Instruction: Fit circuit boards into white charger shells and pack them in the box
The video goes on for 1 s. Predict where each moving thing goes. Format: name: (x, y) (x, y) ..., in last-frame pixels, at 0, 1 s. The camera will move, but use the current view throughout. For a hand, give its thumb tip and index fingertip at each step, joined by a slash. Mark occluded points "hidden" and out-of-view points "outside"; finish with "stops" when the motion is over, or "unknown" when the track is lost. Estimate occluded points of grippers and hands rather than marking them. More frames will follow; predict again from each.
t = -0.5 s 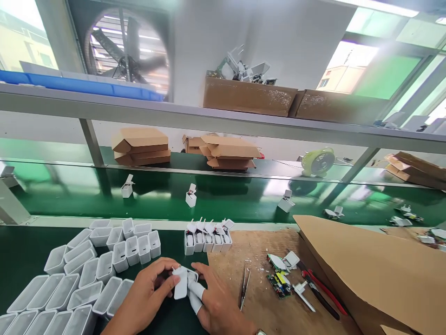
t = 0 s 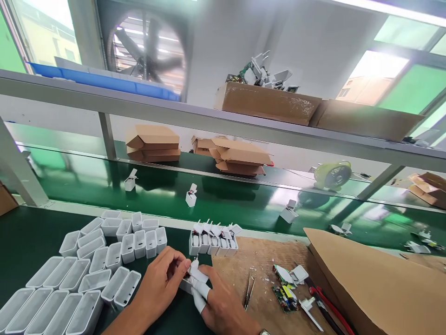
left hand: (187, 258)/(185, 270) (191, 297)/(186, 261)

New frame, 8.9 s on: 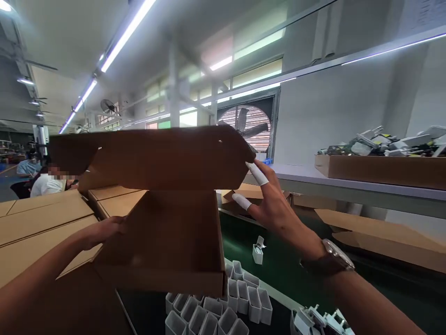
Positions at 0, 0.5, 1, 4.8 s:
open cardboard box with hinged lid: (164, 228) (160, 235) (164, 219) (193, 250)
right hand: (236, 195)/(245, 162) (231, 190)/(239, 175) (194, 278)/(190, 265) outside

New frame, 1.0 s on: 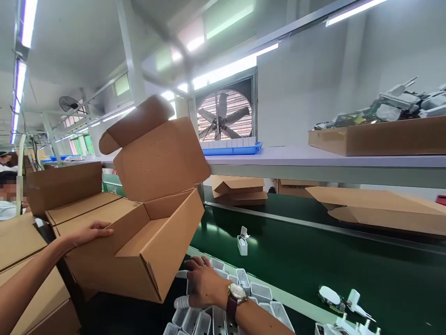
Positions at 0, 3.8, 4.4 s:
open cardboard box with hinged lid: (143, 237) (186, 269) (186, 269)
left hand: (120, 230)/(117, 240) outside outside
right hand: (192, 306)/(185, 289) outside outside

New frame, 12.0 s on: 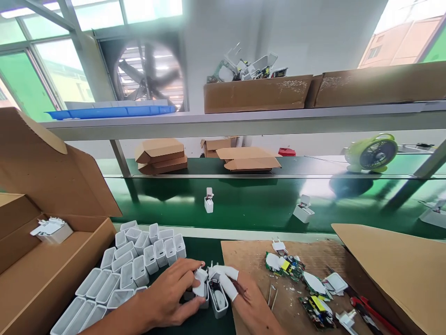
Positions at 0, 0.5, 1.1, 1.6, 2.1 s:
bunch of assembled white chargers: (210, 290) (204, 290) (202, 286) stops
left hand: (200, 300)/(198, 292) (192, 319)/(200, 291) (189, 274)/(186, 269) (186, 273)/(187, 269) (191, 280)/(196, 271)
right hand: (222, 277)/(209, 273) (223, 313)/(209, 291) (214, 297)/(215, 279) (195, 278)/(196, 269) (193, 313)/(198, 264)

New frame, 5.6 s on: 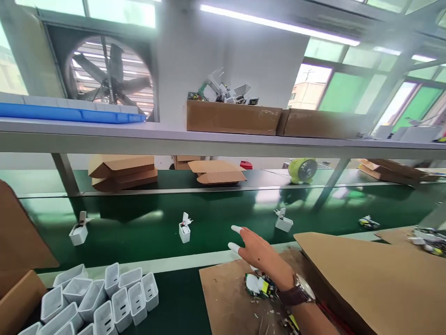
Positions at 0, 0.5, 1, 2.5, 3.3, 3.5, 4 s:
green and yellow circuit board with white plug cap: (266, 287) (274, 291) (279, 306) outside outside outside outside
right hand: (238, 247)/(232, 235) (279, 296)/(267, 282) (265, 305)/(250, 281) outside/(190, 312) outside/(181, 330) outside/(182, 327) outside/(178, 323)

